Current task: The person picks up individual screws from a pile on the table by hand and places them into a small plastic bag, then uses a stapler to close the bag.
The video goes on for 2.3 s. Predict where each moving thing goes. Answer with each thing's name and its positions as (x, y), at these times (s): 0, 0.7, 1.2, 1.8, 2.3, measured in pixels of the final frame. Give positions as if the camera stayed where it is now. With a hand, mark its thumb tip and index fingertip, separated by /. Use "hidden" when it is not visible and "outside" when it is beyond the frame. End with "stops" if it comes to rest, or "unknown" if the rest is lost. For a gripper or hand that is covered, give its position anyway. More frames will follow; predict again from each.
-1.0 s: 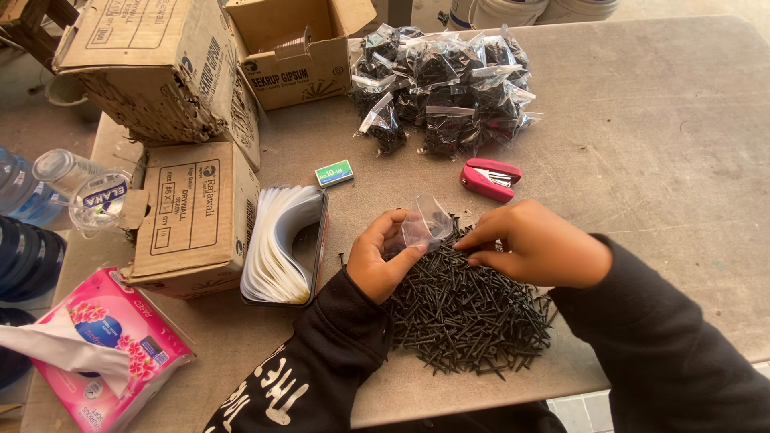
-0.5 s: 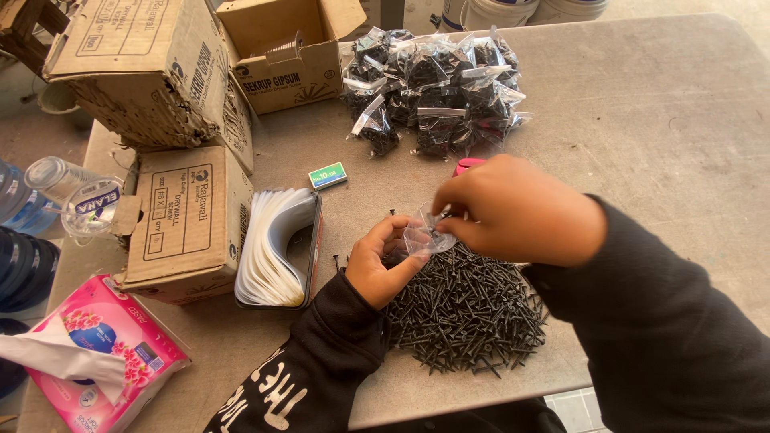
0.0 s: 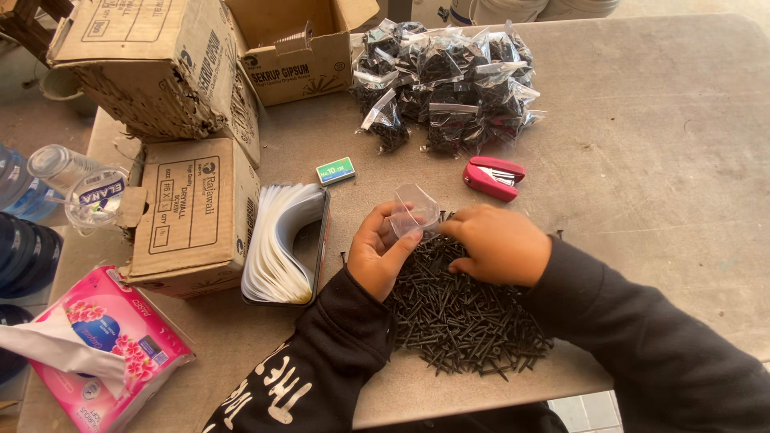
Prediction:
small clear plastic bag: (414, 214) (415, 217) (435, 230) (402, 212) (403, 214)
left hand: (421, 234)/(413, 208) (421, 234)/(413, 209) (438, 249)/(431, 222) (410, 227)/(402, 202) (410, 228)/(401, 205)
right hand: (451, 267)/(446, 239) (479, 240)/(470, 237) (482, 217)/(466, 194) (456, 243)/(448, 230) (450, 270)/(439, 252)

